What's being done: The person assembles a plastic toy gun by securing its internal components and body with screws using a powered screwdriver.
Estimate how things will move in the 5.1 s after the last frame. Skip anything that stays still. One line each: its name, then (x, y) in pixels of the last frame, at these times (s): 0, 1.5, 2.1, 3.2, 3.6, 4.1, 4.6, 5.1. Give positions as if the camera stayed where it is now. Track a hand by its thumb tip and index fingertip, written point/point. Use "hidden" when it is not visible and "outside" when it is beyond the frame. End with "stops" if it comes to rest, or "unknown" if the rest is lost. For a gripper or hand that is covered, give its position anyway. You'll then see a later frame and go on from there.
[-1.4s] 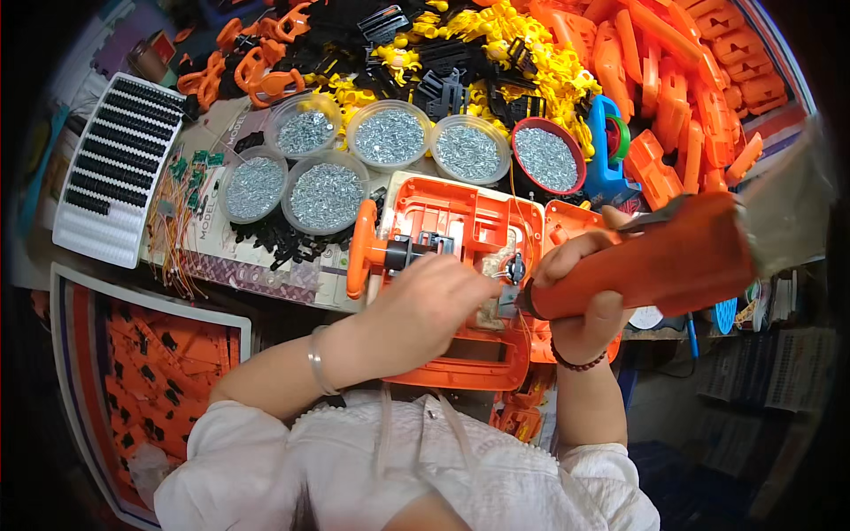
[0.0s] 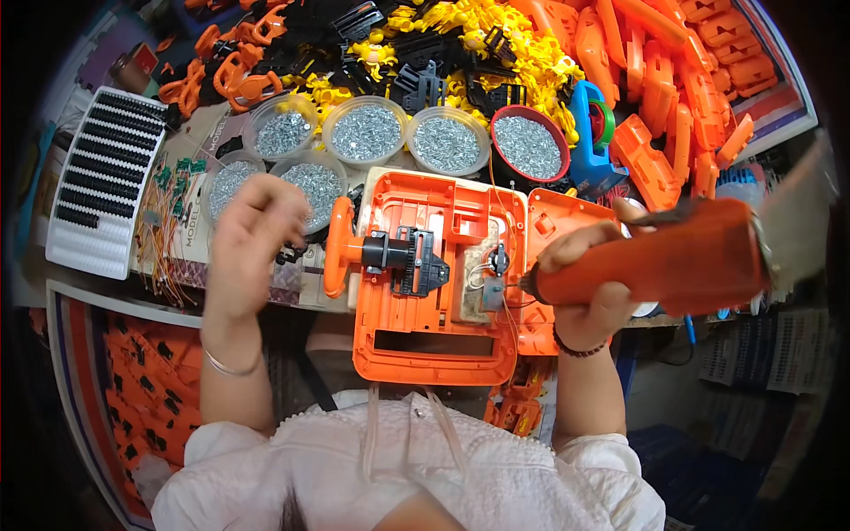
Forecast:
orange powered screwdriver: (653, 263) (651, 265) (674, 315) (649, 268) (670, 299) (656, 321) (643, 262) (647, 296)
left hand: (291, 197)/(296, 211) (471, 313)/(474, 301) (486, 324)/(485, 313) (471, 339)/(472, 320) (486, 318)/(484, 302) (473, 321)/(465, 315) (230, 191)/(223, 195) (337, 237)/(337, 233)
right hand: (613, 295)/(609, 190) (619, 296)/(614, 191) (670, 371)/(639, 215) (602, 305)/(602, 203) (639, 339)/(637, 212) (686, 382)/(657, 196) (607, 294)/(614, 185) (610, 331)/(614, 213)

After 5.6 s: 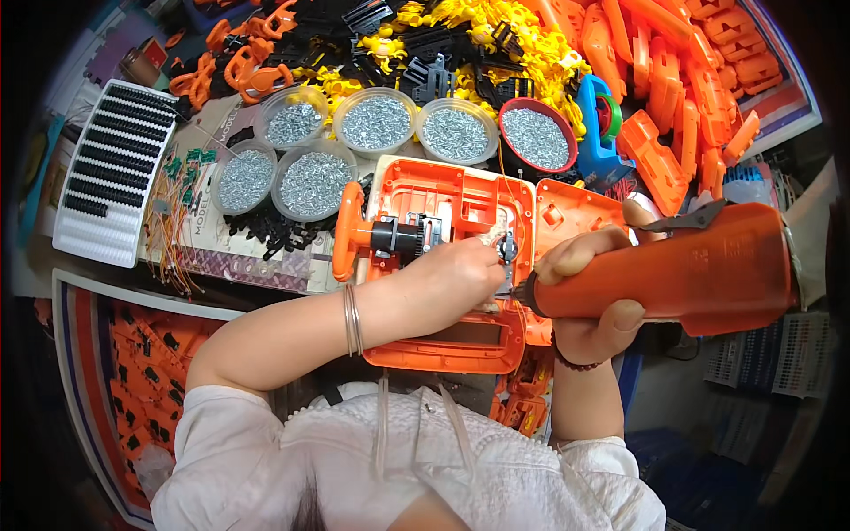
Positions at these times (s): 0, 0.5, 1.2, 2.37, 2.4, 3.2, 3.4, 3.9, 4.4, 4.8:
orange powered screwdriver: (661, 275) (656, 271) (653, 234) hidden hidden (613, 51) stops
left hand: (484, 302)/(481, 289) (468, 287)/(500, 278) (475, 297)/(473, 290) (497, 250)/(513, 236) (497, 253)/(510, 240) (431, 270)/(437, 264) (432, 267)/(436, 260) (480, 314)/(493, 294) (467, 319)/(468, 306) (439, 306)/(445, 287)
right hand: (642, 317)/(621, 192) (619, 315)/(609, 200) (650, 279)/(606, 157) (466, 336)/(465, 325) (462, 343)/(460, 332) (449, 318)/(449, 311) (442, 319)/(442, 309) (486, 215)/(482, 212) (478, 190)/(479, 192) (474, 193)/(481, 185)

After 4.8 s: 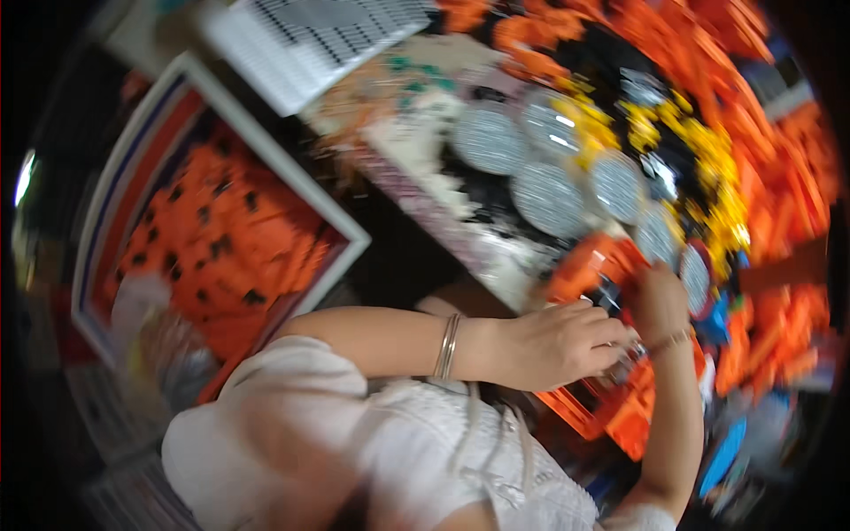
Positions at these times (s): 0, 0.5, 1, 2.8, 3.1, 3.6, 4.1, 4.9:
orange serrated toy blade piece: hidden (298, 257) (331, 244) (634, 436) (635, 429) (638, 414) (639, 431) (589, 400)
left hand: (589, 364)/(604, 354) (302, 268)/(292, 271) (255, 238)/(268, 250) (572, 417)/(644, 401) (573, 418)/(640, 390) (573, 409)/(641, 372) (590, 417)/(645, 400) (566, 398)/(598, 392)
right hand: (631, 288)/(638, 285) (649, 301)/(646, 284) (572, 305)/(572, 273) (622, 367)/(628, 358) (605, 374)/(609, 368) (610, 387)/(622, 384) (635, 344)/(636, 348) (635, 347)/(641, 348)

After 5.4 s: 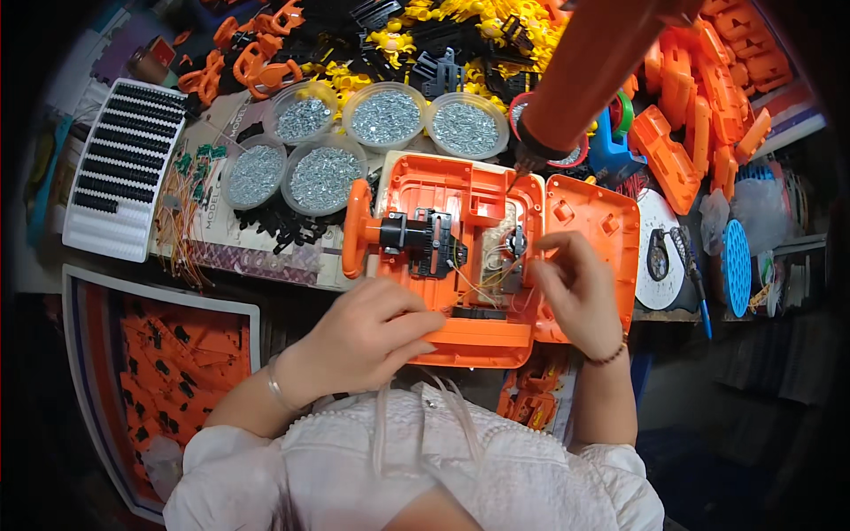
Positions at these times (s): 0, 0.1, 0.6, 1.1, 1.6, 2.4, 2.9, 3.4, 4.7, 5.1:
orange powered screwdriver: (591, 66) (591, 66) (591, 66) outside (567, 158) (635, 314) (632, 319) (632, 352) (648, 202) (663, 212)
left hand: (426, 353)/(438, 323) (428, 350)/(437, 323) (331, 188)/(325, 188) (332, 186)/(332, 185) (402, 275)/(379, 262) (435, 320)/(431, 307) (437, 334)/(430, 320) (410, 349)/(385, 324) (337, 186)/(330, 184) (338, 184)/(338, 172)
right hand: (535, 267)/(542, 251) (508, 285)/(510, 264) outside outside (740, 272)/(469, 7) (705, 440)/(586, 93) (689, 438)/(629, 109) (604, 462)/(586, 245) (707, 243)/(588, 120) (714, 268)/(604, 138)

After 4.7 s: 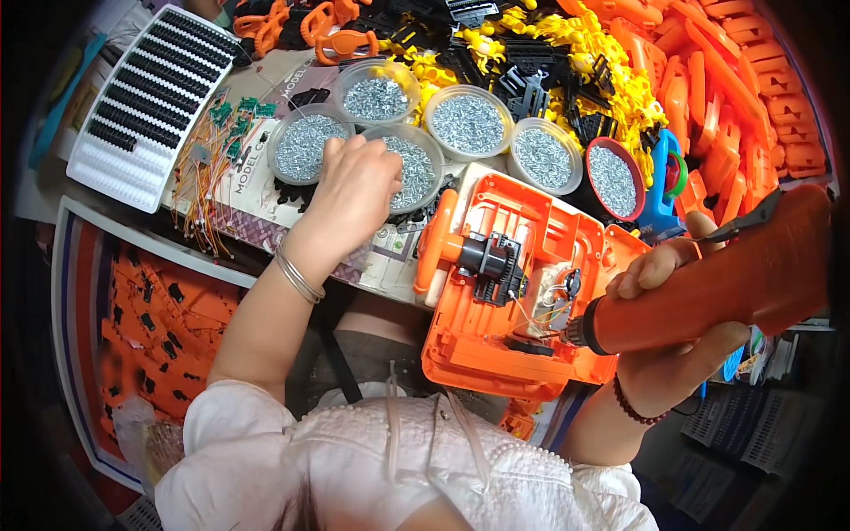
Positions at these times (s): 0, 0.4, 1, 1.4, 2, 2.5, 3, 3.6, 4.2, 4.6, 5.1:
orange powered screwdriver: (711, 289) (719, 300) (717, 295) (722, 296) (720, 386) (711, 333) (715, 347) (718, 399) (682, 395) (716, 346) (726, 312)
left hand: (394, 182)/(388, 179) (395, 180)/(397, 168) (387, 173)/(397, 162) (401, 178)/(401, 168) (529, 342)/(559, 329) (344, 170)/(353, 156) (439, 235)/(436, 227) (510, 384)/(533, 362) (500, 384)/(522, 361) (539, 201)/(540, 195) (530, 172)/(531, 162)
right hand: (754, 344)/(685, 207) (751, 359)/(689, 223) (737, 359)/(680, 228) (744, 361)/(688, 226) (748, 461)/(752, 285) (748, 399)/(717, 241) (751, 422)/(734, 247) (739, 474)/(755, 311) (682, 462)/(674, 356) (724, 400)/(691, 268) (735, 369)/(707, 242)

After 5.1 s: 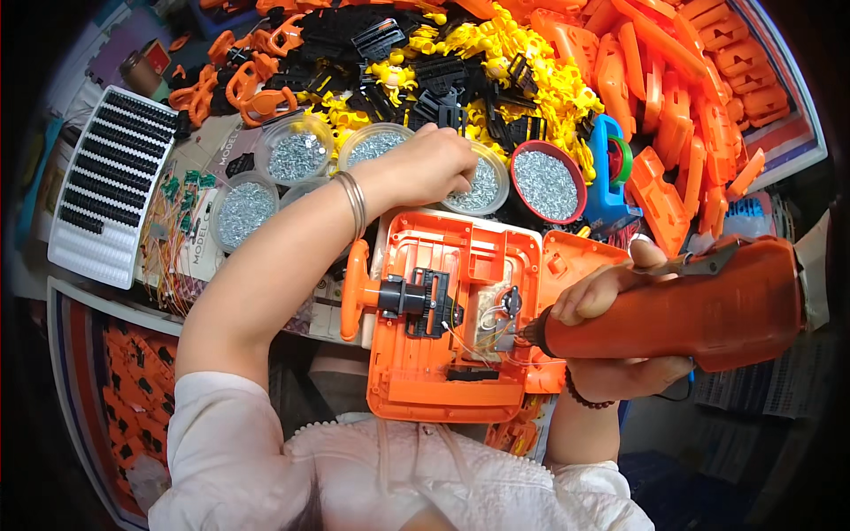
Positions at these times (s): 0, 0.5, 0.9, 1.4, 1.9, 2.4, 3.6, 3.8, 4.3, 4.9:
orange powered screwdriver: (675, 312) (692, 333) (692, 408) (711, 402) (687, 366) (695, 330) (537, 433) (486, 440) (411, 454) (709, 393)
left hand: (460, 193)/(459, 183) (483, 228)/(489, 216) (492, 389)/(512, 378) (484, 408)/(519, 373) (479, 405)/(507, 373) (481, 320)/(486, 298) (402, 391)/(395, 370) (413, 395)/(380, 356) (421, 387)/(394, 359) (447, 405)/(487, 375)
right hand: (695, 373)/(642, 236) (716, 400)/(658, 244) (723, 464)/(686, 297) (697, 440)/(630, 396) (632, 434)/(611, 347) (686, 416)/(613, 265) (661, 530)/(497, 255) outside/(442, 268) outside/(351, 266) (662, 439)/(626, 367)

